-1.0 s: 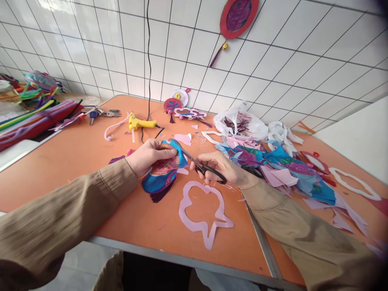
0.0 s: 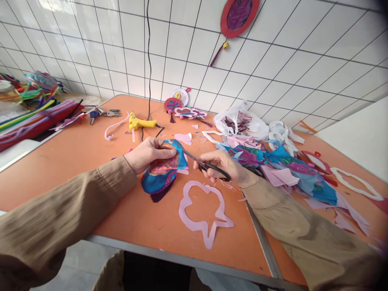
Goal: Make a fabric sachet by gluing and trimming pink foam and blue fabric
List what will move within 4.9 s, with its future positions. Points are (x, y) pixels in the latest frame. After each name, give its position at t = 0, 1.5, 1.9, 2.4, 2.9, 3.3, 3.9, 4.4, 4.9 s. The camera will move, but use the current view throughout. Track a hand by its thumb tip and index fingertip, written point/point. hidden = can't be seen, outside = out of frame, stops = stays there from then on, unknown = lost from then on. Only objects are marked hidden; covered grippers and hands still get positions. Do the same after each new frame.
blue patterned fabric piece: (163, 170) (161, 172) (160, 172) (160, 172) (161, 172) (160, 172) (158, 174) (156, 176) (155, 178)
left hand: (182, 155)/(176, 159) (179, 163)/(175, 165) (179, 164)/(176, 165) (179, 163)/(174, 165) (178, 163)/(176, 166) (177, 162)/(175, 164) (179, 162)/(175, 163) (180, 165)/(173, 167) (177, 168)/(172, 171)
right hand: (205, 172)/(195, 171) (210, 176)/(198, 175) (209, 176)/(197, 175) (208, 177)/(197, 176) (212, 176)/(198, 174) (211, 175)/(200, 174) (212, 175)/(200, 175) (207, 180)/(199, 177) (206, 180)/(199, 177)

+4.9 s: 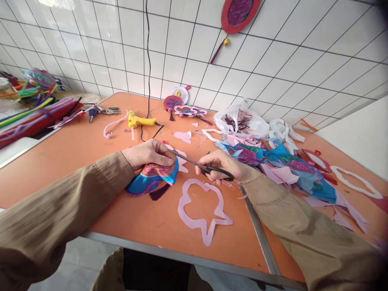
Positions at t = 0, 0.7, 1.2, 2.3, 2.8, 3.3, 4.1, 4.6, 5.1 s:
blue patterned fabric piece: (153, 175) (150, 144) (149, 142) (151, 143) (174, 147) (179, 165) (171, 150) (168, 150) (159, 172)
black-handled scissors: (204, 168) (201, 153) (203, 163) (203, 172) stops
left hand: (176, 166)/(171, 168) (158, 120)/(152, 132) (157, 119)/(150, 127) (160, 121)/(160, 125) (171, 132)/(167, 138) (176, 136)/(171, 151) (171, 131)/(163, 138) (167, 132)/(162, 135) (164, 158)/(164, 159)
right hand: (205, 177)/(198, 175) (203, 157)/(202, 152) (204, 169)/(200, 161) (221, 151)/(222, 158) (180, 151)/(177, 147) (179, 161)/(174, 156) (184, 154)/(187, 153) (184, 152)/(188, 153) (180, 157)/(182, 160)

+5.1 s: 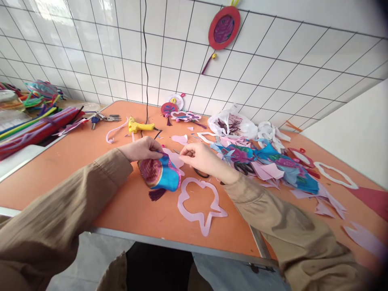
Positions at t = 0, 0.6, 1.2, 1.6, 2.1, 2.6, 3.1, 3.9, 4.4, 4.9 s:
blue patterned fabric piece: (160, 172) (160, 172) (160, 175) (165, 172) (175, 168) (175, 167) (175, 167) (176, 156) stops
pink foam flower with purple tassel: (174, 162) (176, 163) (171, 159) (175, 153) (166, 179) (165, 178) (169, 180) (173, 172) (172, 174) (171, 174)
left hand: (164, 159)/(164, 160) (167, 151)/(166, 148) (161, 157)/(164, 148) (170, 152)/(171, 137) (172, 152)/(175, 138) (172, 153)/(173, 139) (174, 147)/(174, 139) (170, 146)/(165, 148) (173, 145)/(168, 150) (174, 144)/(171, 150)
right hand: (179, 158)/(180, 161) (175, 163)/(179, 162) (174, 161)/(174, 162) (177, 158)/(177, 148) (184, 149)/(182, 151) (183, 152)/(183, 154) (180, 149)/(184, 153) (183, 147)/(182, 141) (182, 147)/(180, 143) (181, 147)/(182, 148)

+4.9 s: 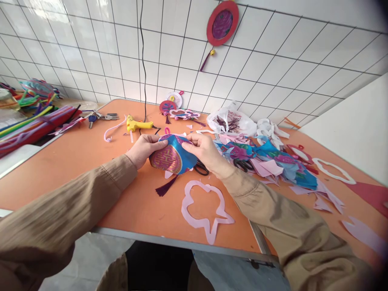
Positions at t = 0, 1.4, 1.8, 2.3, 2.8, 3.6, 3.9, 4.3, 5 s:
blue patterned fabric piece: (173, 155) (171, 155) (174, 158) (174, 158) (176, 164) stops
right hand: (180, 145)/(181, 146) (179, 148)/(181, 148) (179, 145)/(183, 150) (181, 144)/(185, 149) (180, 144)/(180, 145) (184, 139)/(188, 147) (184, 139)/(187, 147) (182, 141)/(186, 148) (182, 145)/(187, 151)

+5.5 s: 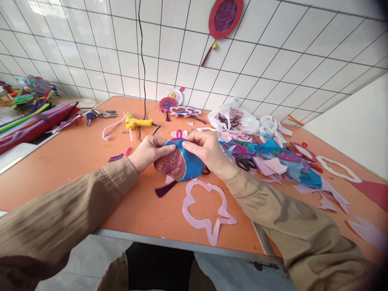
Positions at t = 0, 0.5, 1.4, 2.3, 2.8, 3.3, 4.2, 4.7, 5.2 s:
blue patterned fabric piece: (179, 161) (179, 160) (177, 163) (174, 160) (171, 156) (171, 152) (174, 155) (170, 156) (161, 170)
pink foam flower with purple tassel: (170, 178) (170, 178) (170, 179) (165, 177) (160, 173) (163, 170) (168, 175) (161, 175) (148, 182)
right hand: (182, 143)/(187, 149) (182, 142)/(188, 148) (180, 144)/(185, 151) (180, 142)/(187, 150) (182, 143)/(188, 150) (182, 144)/(191, 150) (185, 144)/(189, 147) (188, 135)/(188, 145) (185, 149)/(190, 155)

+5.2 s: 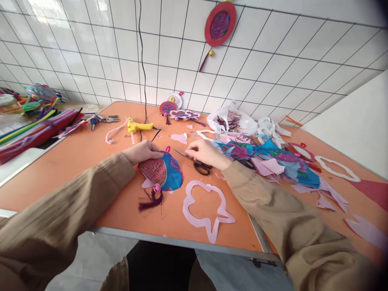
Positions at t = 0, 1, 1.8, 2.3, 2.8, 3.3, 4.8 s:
blue patterned fabric piece: (162, 171) (162, 164) (163, 164) (163, 165) (164, 167) (161, 163) (169, 144)
pink foam flower with purple tassel: (150, 184) (150, 175) (154, 177) (155, 179) (156, 180) (150, 179) (168, 137)
left hand: (168, 157)/(159, 161) (166, 148)/(160, 154) (166, 148)/(160, 155) (167, 149)/(162, 157) (167, 150)/(158, 158) (161, 146)/(152, 158) (148, 141)/(151, 143)
right hand: (185, 151)/(190, 157) (186, 155)/(187, 156) (188, 156)/(188, 157) (187, 152)/(189, 156) (181, 156)/(179, 159) (163, 128)/(161, 131) (178, 138)/(177, 140)

